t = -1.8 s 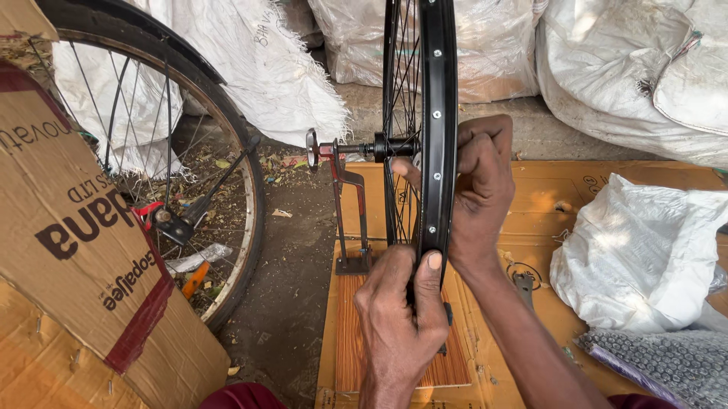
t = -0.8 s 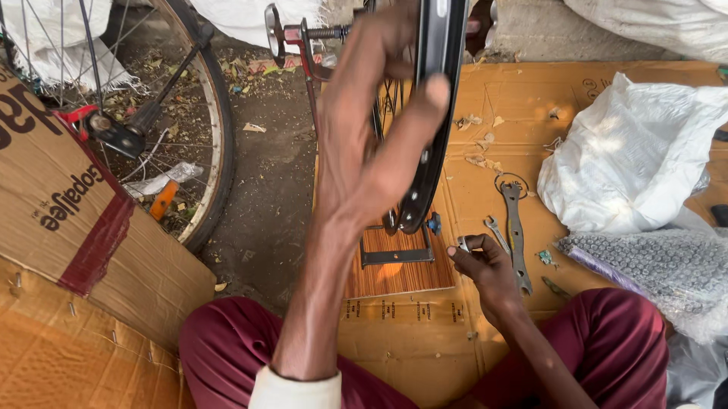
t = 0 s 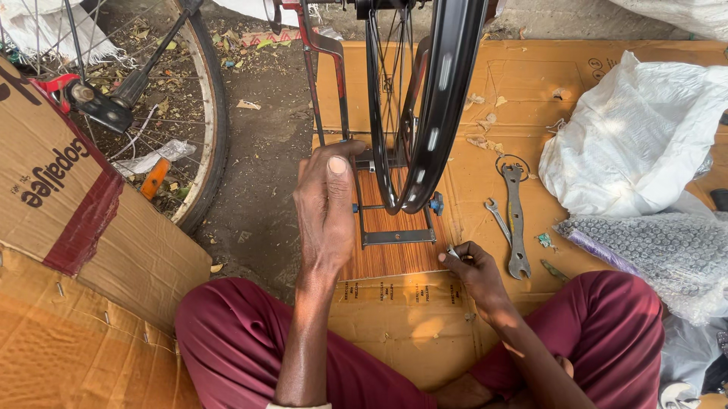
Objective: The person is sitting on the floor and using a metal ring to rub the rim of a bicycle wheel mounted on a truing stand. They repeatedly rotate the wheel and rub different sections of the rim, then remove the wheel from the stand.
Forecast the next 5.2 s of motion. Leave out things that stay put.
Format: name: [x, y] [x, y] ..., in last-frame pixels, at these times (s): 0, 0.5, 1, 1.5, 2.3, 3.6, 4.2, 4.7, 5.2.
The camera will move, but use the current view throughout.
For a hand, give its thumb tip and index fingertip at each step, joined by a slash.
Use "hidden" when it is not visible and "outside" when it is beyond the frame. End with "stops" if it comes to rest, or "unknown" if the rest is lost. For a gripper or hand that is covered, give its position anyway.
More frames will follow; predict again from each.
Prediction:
black bicycle wheel without tire: [427, 80] [436, 83] [423, 72] [423, 66] [414, 50] [405, 31] [396, 27] outside outside
metal ring spoke key: [454, 253] [452, 254] [452, 253] [452, 252] [451, 252] [469, 218] [463, 136] hidden hidden
left hand: [339, 159]/[359, 146] [428, 48]/outside [284, 151]/[337, 162] [424, 170]/[409, 177] [431, 127]/[399, 90] [392, 191]/[376, 158] [390, 217]/[388, 215] [406, 185]/[401, 163] [406, 182]/[407, 176]
right hand: [443, 256]/[448, 260] [440, 256]/[450, 261] [439, 257]/[451, 263] [438, 258]/[450, 263] [437, 257]/[451, 262] [471, 227]/[463, 222] [449, 163]/[479, 111] outside outside

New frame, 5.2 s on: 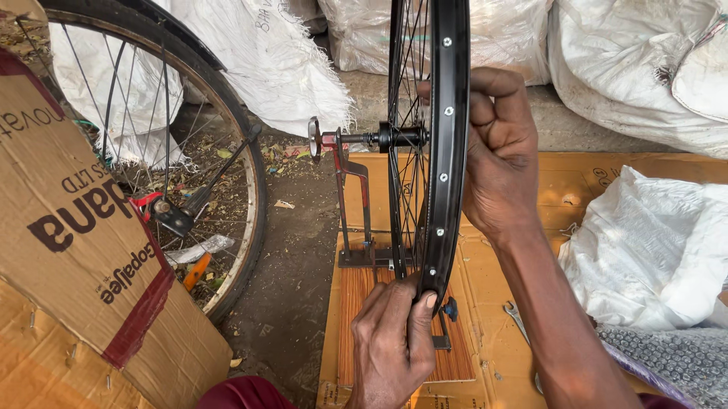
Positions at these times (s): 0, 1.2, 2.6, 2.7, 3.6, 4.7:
metal ring spoke key: hidden [470, 132] hidden hidden hidden [422, 148]
left hand: [423, 294]/[424, 288] [432, 285]/[421, 265] [430, 282]/[427, 260] [430, 280]/[428, 261] [438, 268]/[429, 252] [429, 280]/[426, 295]
right hand: [457, 118]/[456, 97] [451, 134]/[457, 113] [445, 135]/[438, 119] [455, 126]/[427, 119] [450, 115]/[463, 112] [422, 156]/[457, 158]

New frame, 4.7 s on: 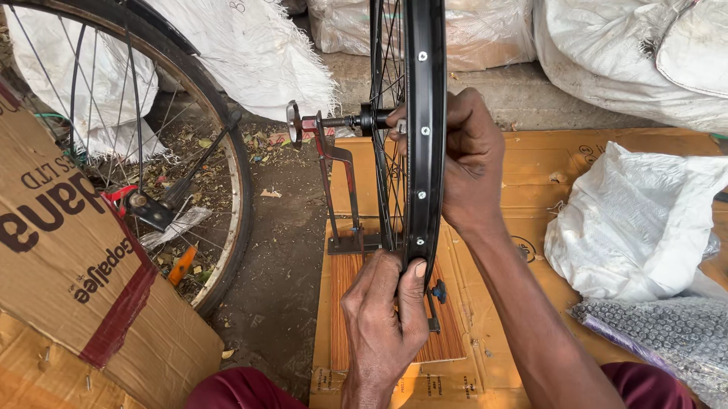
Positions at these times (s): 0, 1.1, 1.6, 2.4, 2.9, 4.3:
black bicycle wheel without tire: [412, 123] [411, 119] [412, 128] [418, 172] [419, 201] [420, 200]
metal ring spoke key: [402, 127] hidden [447, 120] [472, 331] stops
left hand: [415, 263]/[413, 279] [415, 245]/[412, 252] [412, 243]/[396, 218] [347, 242]/[380, 257] [350, 238]/[374, 237] [423, 240]/[404, 244]
right hand: [403, 136]/[438, 137] [387, 149]/[439, 136] [441, 136]/[455, 137] [472, 327]/[475, 344] [463, 332]/[466, 347] [463, 331]/[466, 347]

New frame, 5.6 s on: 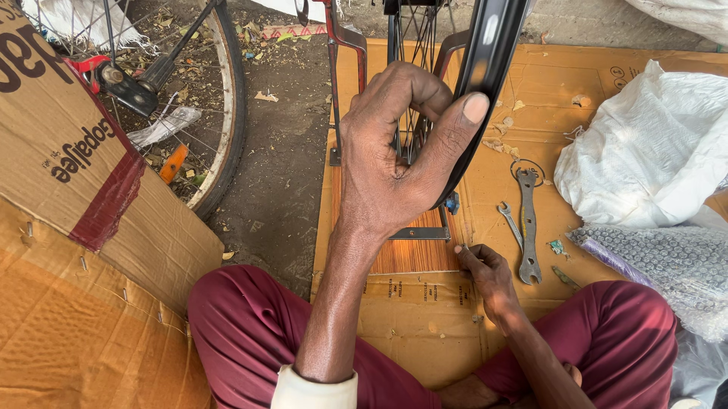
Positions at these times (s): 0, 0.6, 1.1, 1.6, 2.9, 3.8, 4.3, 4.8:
black bicycle wheel without tire: [461, 70] [466, 72] [464, 64] [461, 35] outside outside stops
left hand: [476, 108]/[448, 126] [468, 61]/[440, 94] [483, 85]/[466, 70] [458, 100]/[444, 86] [429, 186]/[419, 162] [435, 161]/[434, 144] [436, 158]/[434, 156] [435, 164]/[432, 174]
right hand: [459, 248]/[460, 264] [458, 246]/[462, 263] [457, 246]/[461, 264] [470, 245]/[462, 255] [469, 12]/outside outside outside outside

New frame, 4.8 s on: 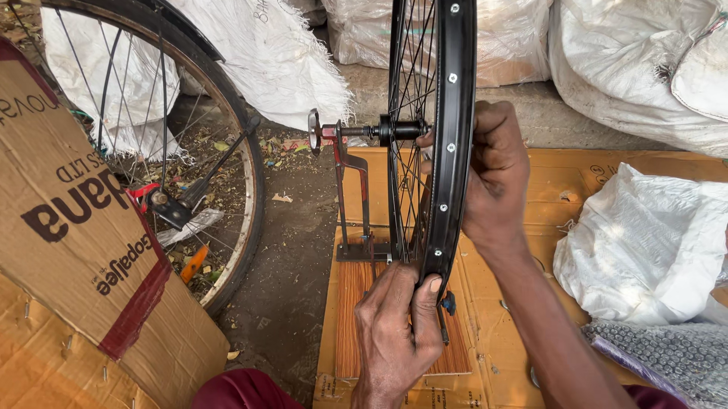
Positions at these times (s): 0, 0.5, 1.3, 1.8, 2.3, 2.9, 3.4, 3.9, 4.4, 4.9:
black bicycle wheel without tire: [435, 132] [433, 130] [433, 137] [431, 132] [435, 133] [437, 132] [433, 168] [434, 151] [436, 133] [436, 133]
metal ring spoke key: hidden [478, 114] [427, 140] [428, 119] [429, 131] [429, 145] [493, 171] [491, 360] [479, 358] [477, 358]
left hand: [429, 276]/[428, 284] [436, 258]/[419, 233] [430, 267]/[432, 276] [434, 253]/[431, 249] [434, 261]/[429, 279] [434, 265]/[427, 287] [428, 227]/[401, 184] unknown
right hand: [436, 142]/[459, 139] [461, 128]/[473, 110] [417, 141]/[454, 138] [454, 139]/[428, 119] [432, 143]/[437, 114] [414, 153]/[460, 140] [501, 168]/[500, 172] [491, 350]/[494, 361] [474, 354]/[477, 364] [470, 358]/[474, 367]

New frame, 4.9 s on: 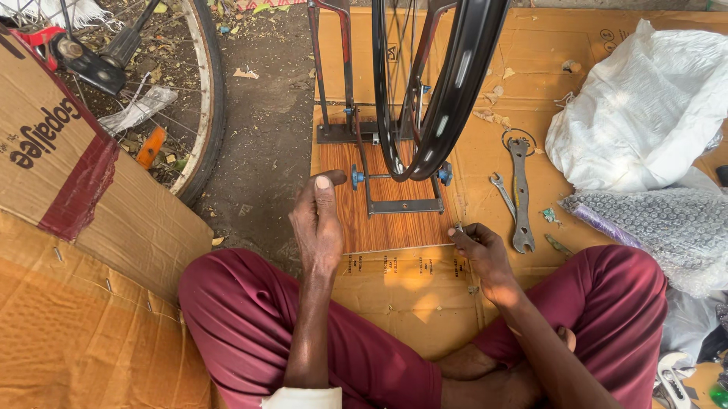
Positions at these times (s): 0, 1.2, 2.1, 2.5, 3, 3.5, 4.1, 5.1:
black bicycle wheel without tire: [432, 74] [432, 74] [432, 74] [432, 74] [432, 74] [432, 74] [432, 74] outside
metal ring spoke key: [458, 229] [455, 230] [527, 196] [530, 191] stops
left hand: [321, 180]/[338, 177] [328, 190]/[332, 176] [299, 197]/[313, 190] [272, 29]/[242, 5] outside outside outside outside
right hand: [452, 231]/[454, 239] [446, 234]/[450, 242] [512, 204]/[526, 194] outside outside outside outside outside

